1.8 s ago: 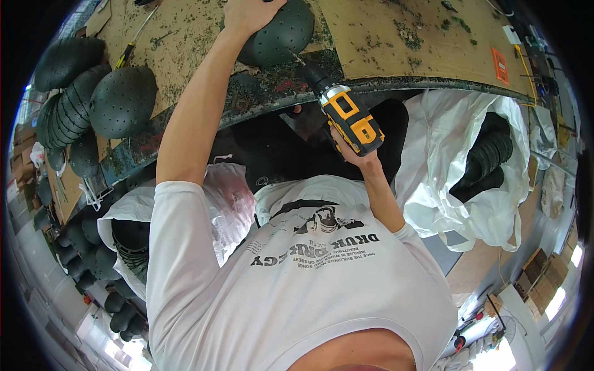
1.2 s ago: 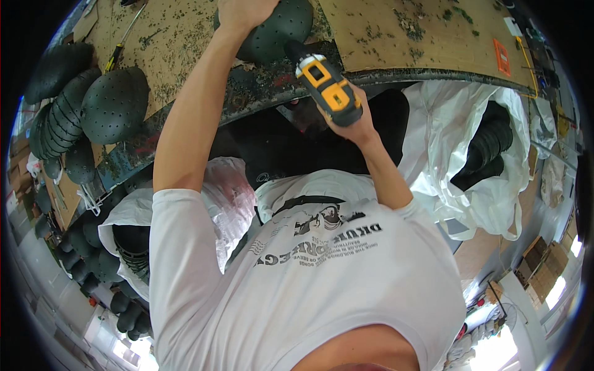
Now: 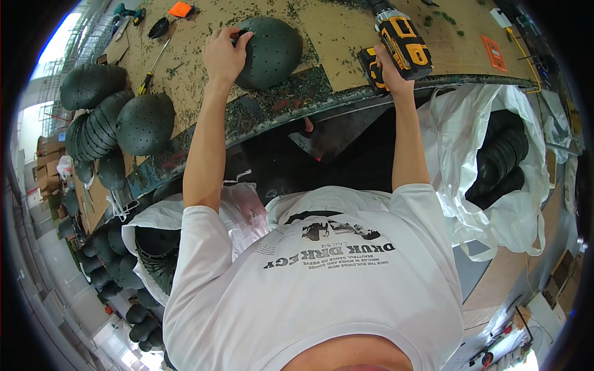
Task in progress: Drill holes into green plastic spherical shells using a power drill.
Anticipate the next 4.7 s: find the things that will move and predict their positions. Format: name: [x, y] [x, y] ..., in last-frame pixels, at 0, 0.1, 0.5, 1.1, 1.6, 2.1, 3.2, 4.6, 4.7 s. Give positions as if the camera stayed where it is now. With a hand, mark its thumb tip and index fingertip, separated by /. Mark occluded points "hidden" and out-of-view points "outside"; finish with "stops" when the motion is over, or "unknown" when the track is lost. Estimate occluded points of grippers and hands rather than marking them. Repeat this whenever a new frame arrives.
yellow and black cordless drill: [399, 42] [399, 41] [400, 42] [401, 42] [403, 41] [403, 102] [349, 131] [399, 44] [398, 43]
green perforated plastic dome shell: [265, 53] [266, 50] [280, 51] [279, 57] [277, 53] [277, 51] [279, 53] [276, 51] [274, 51]
left hand: [251, 33]/[238, 30] [249, 30]/[237, 27] [257, 26]/[249, 22] [258, 34]/[257, 26] [256, 33]/[260, 24] [280, 25]/[268, 15] [282, 26]/[270, 15] [282, 83]/[292, 80] [282, 82]/[292, 80]
right hand: [380, 45]/[380, 42] [379, 46]/[379, 45] [379, 45]/[380, 50] [379, 45]/[381, 48] [380, 46]/[381, 41] [375, 116]/[376, 115] [337, 142]/[339, 134] [376, 51]/[375, 38] [375, 51]/[374, 39]

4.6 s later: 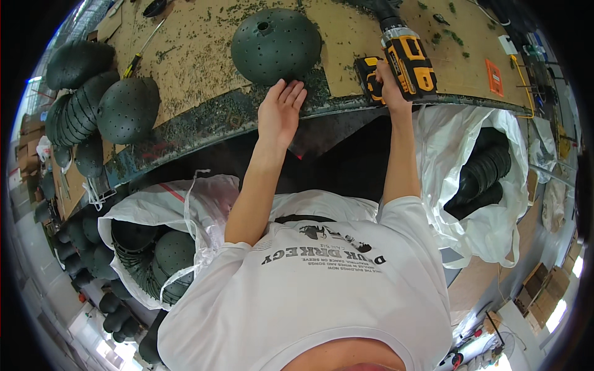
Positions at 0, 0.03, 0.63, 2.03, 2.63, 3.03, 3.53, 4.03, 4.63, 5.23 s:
yellow and black cordless drill: [406, 58] [404, 57] [403, 59] [408, 61] [406, 58] [406, 57] [406, 52] [387, 102] [330, 130] [330, 131]
green perforated plastic dome shell: [277, 46] [275, 47] [264, 23] [259, 18] [270, 38] [260, 44] [249, 48] stops
left hand: [279, 81]/[288, 79] [279, 80]/[288, 78] [258, 46]/[262, 42] [248, 34]/[249, 26] [223, 52]/[234, 47] [209, 54]/[213, 54] [207, 19]/[206, 10] [265, 19]/[254, 8] [259, 19]/[248, 11] [260, 20]/[249, 11]
right hand: [381, 62]/[382, 48] [380, 61]/[380, 49] [375, 63]/[379, 60] [380, 62]/[383, 70] [379, 59]/[382, 64] [377, 59]/[380, 64] [379, 58]/[381, 47] [357, 114]/[362, 109] [317, 146]/[317, 139] [317, 143]/[318, 135]

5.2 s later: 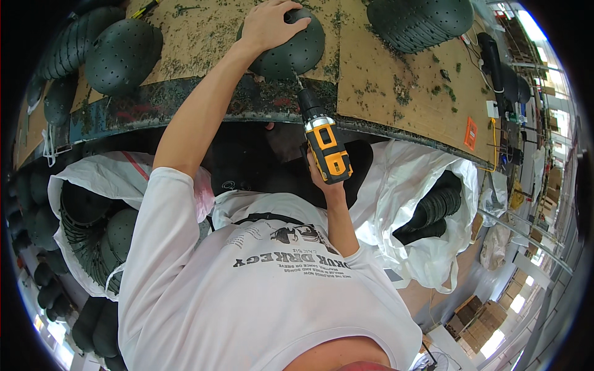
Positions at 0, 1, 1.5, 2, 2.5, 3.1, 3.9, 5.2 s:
yellow and black cordless drill: [325, 144] [322, 133] [410, 122] [416, 116] [410, 124] [327, 143] [321, 139] [406, 132]
green perforated plastic dome shell: [283, 44] [282, 42] [289, 41] [288, 39] [289, 40] [294, 39] [294, 40] [297, 43]
left hand: [306, 18]/[296, 5] [308, 19]/[297, 6] [295, 44]/[295, 17] [292, 64]/[292, 27] [289, 63]/[291, 27] [293, 65]/[293, 26] [289, 67]/[289, 27] [287, 66]/[284, 24]
right hand: [309, 152]/[312, 145] [307, 145]/[310, 134] [380, 120]/[381, 124] [391, 107]/[394, 98] [382, 121]/[388, 112] [310, 156]/[314, 147] [306, 154]/[312, 139] [376, 130]/[379, 121]

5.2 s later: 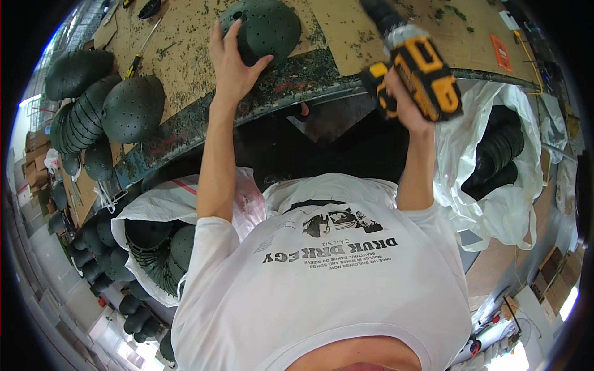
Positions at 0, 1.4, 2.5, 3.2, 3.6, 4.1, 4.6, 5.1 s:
yellow and black cordless drill: [418, 67] [404, 24] [413, 30] stops
green perforated plastic dome shell: [261, 31] [242, 13] [247, 8] [251, 7] [251, 7] [257, 7] [257, 9] [263, 10]
left hand: [269, 53]/[239, 22] [229, 22]/[230, 14] [219, 21]/[226, 6] [225, 23]/[233, 19] [227, 22]/[237, 19] [227, 27]/[238, 23] [251, 21]/[240, 22] [270, 24]/[254, 23]
right hand: [384, 77]/[384, 66] [376, 25]/[379, 30] [383, 28]/[383, 18] [383, 28]/[384, 37] [384, 27]/[384, 36] [383, 27]/[382, 20] [383, 27]/[384, 32] [383, 27]/[384, 15]

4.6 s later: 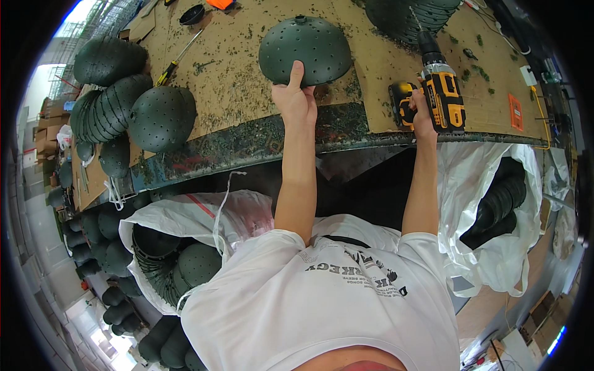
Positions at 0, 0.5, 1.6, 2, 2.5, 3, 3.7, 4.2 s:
yellow and black cordless drill: [442, 94] [441, 91] [386, 153] [380, 151] [371, 139] [376, 146] [438, 88] [440, 95]
green perforated plastic dome shell: [304, 51] [309, 52] [314, 57] [313, 56] [316, 56] [316, 57] [310, 64] [314, 58]
left hand: [298, 63]/[285, 59] [315, 70]/[299, 64] [324, 77]/[306, 69] [330, 81]/[308, 69] [333, 85]/[307, 68] [330, 85]/[303, 68] [314, 78]/[300, 71] [308, 80]/[298, 65]
right hand: [415, 89]/[415, 95] [415, 90]/[418, 76] [368, 172]/[370, 163] [368, 170]/[372, 156] [361, 166]/[367, 145] [366, 173]/[373, 156] [414, 96]/[419, 87] [415, 97]/[417, 86]

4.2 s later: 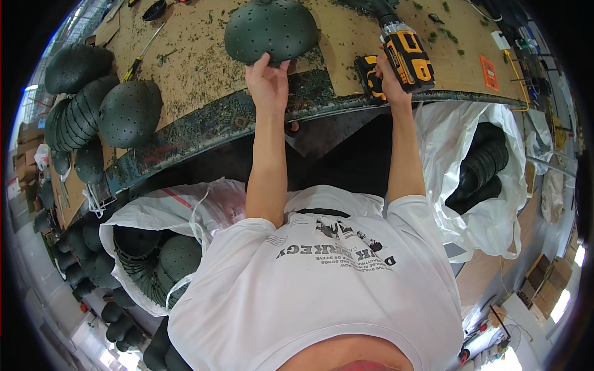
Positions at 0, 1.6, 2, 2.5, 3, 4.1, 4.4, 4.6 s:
yellow and black cordless drill: [405, 54] [407, 56] [388, 109] [372, 115] [413, 47] [405, 42] stops
green perforated plastic dome shell: [271, 32] [268, 46] [266, 51] [271, 47] [262, 47] [262, 47] [263, 44] [255, 48]
left hand: [266, 52]/[256, 40] [224, 47]/[216, 41] [282, 25]/[267, 12] [262, 17]/[251, 9] [269, 81]/[228, 75] [281, 73]/[227, 67] [288, 68]/[229, 64] [275, 76]/[217, 61]
right hand: [379, 58]/[380, 48] [377, 55]/[378, 45] [363, 120]/[362, 110] [349, 131]/[348, 117] [381, 50]/[381, 46] [331, 70]/[329, 61] [297, 16]/[296, 14] [294, 28]/[289, 23]

